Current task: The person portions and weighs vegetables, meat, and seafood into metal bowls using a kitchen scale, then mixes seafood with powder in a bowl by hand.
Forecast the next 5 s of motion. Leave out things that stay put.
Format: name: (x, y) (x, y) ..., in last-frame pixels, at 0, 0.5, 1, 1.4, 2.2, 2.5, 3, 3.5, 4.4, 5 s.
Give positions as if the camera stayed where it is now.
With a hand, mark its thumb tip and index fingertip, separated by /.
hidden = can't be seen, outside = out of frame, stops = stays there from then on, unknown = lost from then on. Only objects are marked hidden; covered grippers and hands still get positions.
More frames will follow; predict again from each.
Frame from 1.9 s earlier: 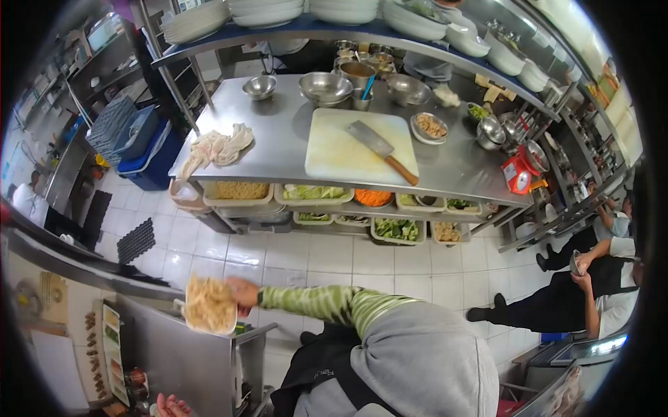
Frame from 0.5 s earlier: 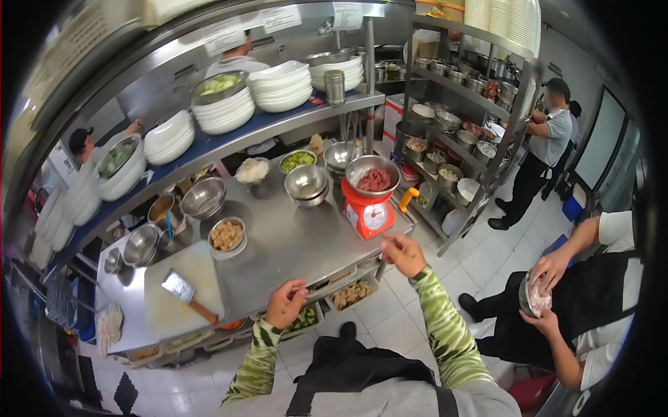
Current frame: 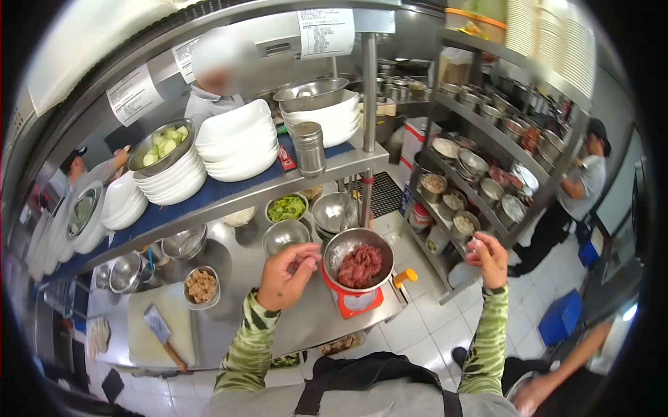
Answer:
left hand: (312, 261)/(315, 247) (380, 241)/(375, 228) (340, 289)/(333, 286) (340, 292)/(334, 288) (343, 264)/(336, 260) (444, 209)/(440, 202) (496, 166)/(495, 164) (482, 193)/(480, 192) (488, 172)/(488, 172) (437, 218)/(435, 211)
right hand: (480, 242)/(476, 235) (458, 197)/(451, 194) (443, 223)/(434, 219) (447, 227)/(438, 223) (433, 244)/(423, 240) (454, 240)/(449, 239) (490, 236)/(486, 235) (497, 227)/(494, 226) (496, 236)/(493, 236) (464, 265)/(457, 265)

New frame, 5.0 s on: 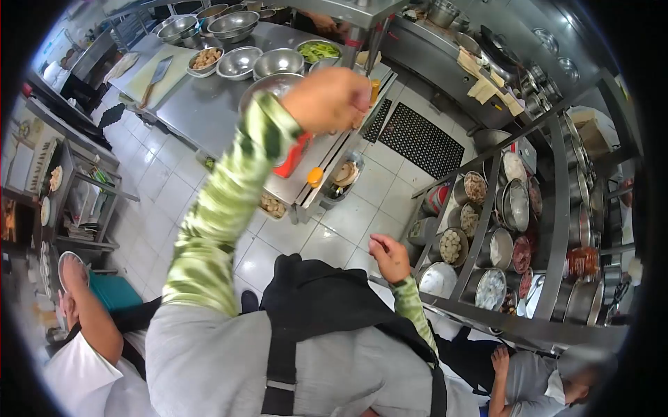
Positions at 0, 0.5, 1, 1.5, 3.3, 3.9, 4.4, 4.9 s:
steel bowl of raw red meat: (269, 92) (269, 92) (269, 92) (279, 105) (394, 306) (388, 280) (217, 201) (150, 123)
left hand: (349, 113)/(357, 106) (275, 76)/(279, 74) (252, 97)/(258, 91) (235, 101)/(237, 95) (427, 282)/(428, 276) (432, 273)/(434, 273) (218, 211)/(226, 200) (149, 125)/(158, 111)
right hand: (373, 244)/(372, 236) (332, 225)/(334, 218) (337, 216)/(339, 208) (285, 145)/(293, 123) (370, 316)/(378, 312) (375, 297)/(384, 294) (216, 239)/(221, 230) (149, 146)/(152, 135)

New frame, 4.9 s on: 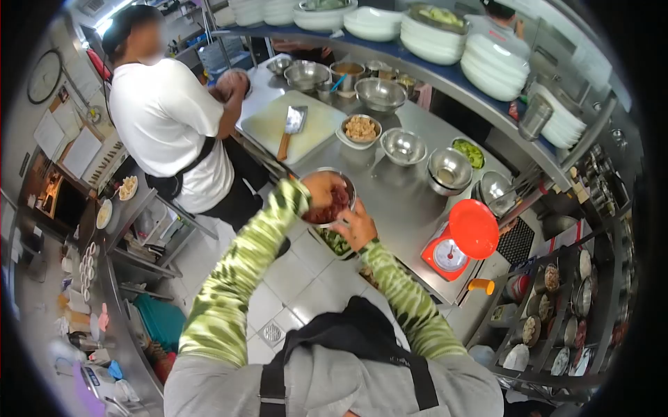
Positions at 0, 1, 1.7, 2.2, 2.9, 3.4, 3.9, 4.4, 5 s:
steel bowl of raw red meat: (327, 197) (266, 114) (266, 82) stops
left hand: (333, 201)/(343, 187) (265, 120)/(271, 113) (256, 157)/(257, 151) (285, 150)/(285, 142) (343, 197)/(343, 186) (305, 208)/(303, 197) (364, 267)/(362, 255) (417, 320)/(415, 307) (451, 238)/(426, 179)
right hand: (333, 229)/(341, 218) (267, 129)/(274, 123) (262, 129)/(268, 127) (424, 134)/(434, 130) (451, 253)/(454, 248) (379, 119)/(377, 94) (523, 150)/(515, 125) (619, 140)/(612, 123) (596, 58)/(588, 60)

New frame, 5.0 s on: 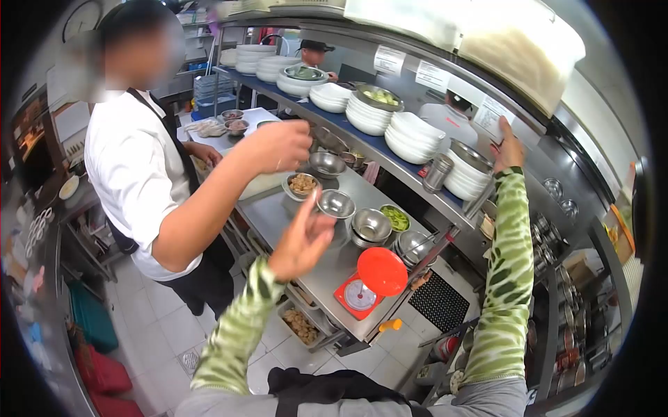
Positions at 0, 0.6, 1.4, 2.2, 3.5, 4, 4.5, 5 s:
left hand: (330, 235)/(316, 193) (431, 283)/(442, 265) (353, 328)/(357, 312) (343, 326)/(347, 310) (328, 326)/(331, 313) (262, 346)/(262, 343) (254, 348)/(255, 348) (272, 340)/(273, 332)
right hand: (499, 113)/(495, 119) (503, 121)/(496, 123) (501, 121)/(497, 123) (504, 122)/(498, 123) (500, 126)/(499, 125) (499, 127)/(498, 126) (500, 126)/(497, 125) (499, 207)/(510, 192)

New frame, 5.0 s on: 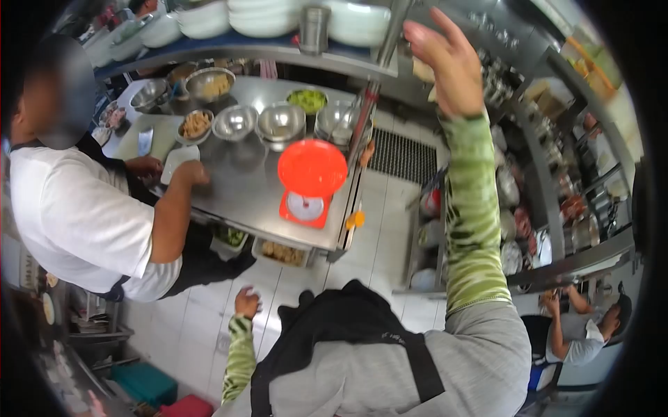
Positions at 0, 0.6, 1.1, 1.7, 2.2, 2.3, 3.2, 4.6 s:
empty steel bowl: (339, 120) (354, 119) (332, 90) (389, 235) (433, 263) (438, 265) (399, 262) (195, 137)
left hand: (256, 295)/(253, 287) (320, 117)/(315, 112) (306, 82)/(301, 77) (304, 224)/(301, 221) (423, 278)/(421, 273) (405, 279)/(405, 274) (160, 143)/(161, 123) (112, 225)/(112, 228)
right hand: (420, 33)/(429, 12) (430, 266)/(432, 258) (422, 288)/(424, 281) (367, 268)/(375, 245) (428, 289)/(437, 280) (436, 287)/(444, 277) (392, 281)/(402, 284) (215, 155)/(233, 155)

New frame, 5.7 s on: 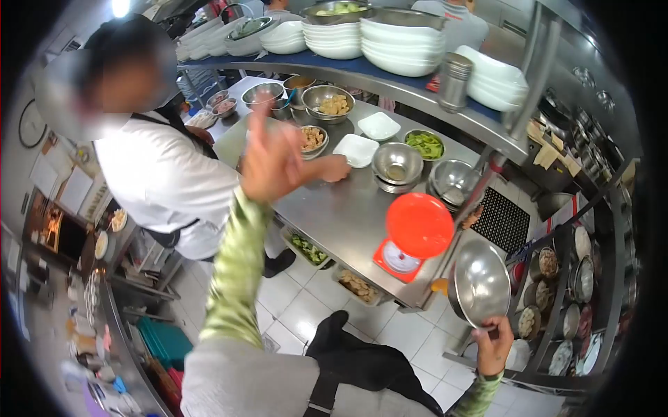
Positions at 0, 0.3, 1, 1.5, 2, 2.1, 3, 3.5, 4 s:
empty steel bowl: (481, 284) (524, 329) (533, 309) (547, 278) (561, 275) (560, 267) (440, 157) (432, 168) hidden
left hand: (295, 135)/(281, 107) (478, 70)/(472, 32) (584, 245)/(589, 238) (590, 248)/(593, 242) (588, 236)/(585, 232) (557, 231)/(554, 229) (416, 147)/(407, 151) (437, 146)/(430, 144) (585, 250)/(589, 239)
right hand: (476, 335)/(486, 325) (515, 369)/(525, 363) (533, 329)/(539, 328) (547, 295)/(554, 293) (559, 297)/(567, 294) (564, 290)/(571, 284) (456, 203)/(463, 185) (544, 273)/(548, 269) (582, 289)/(584, 298)

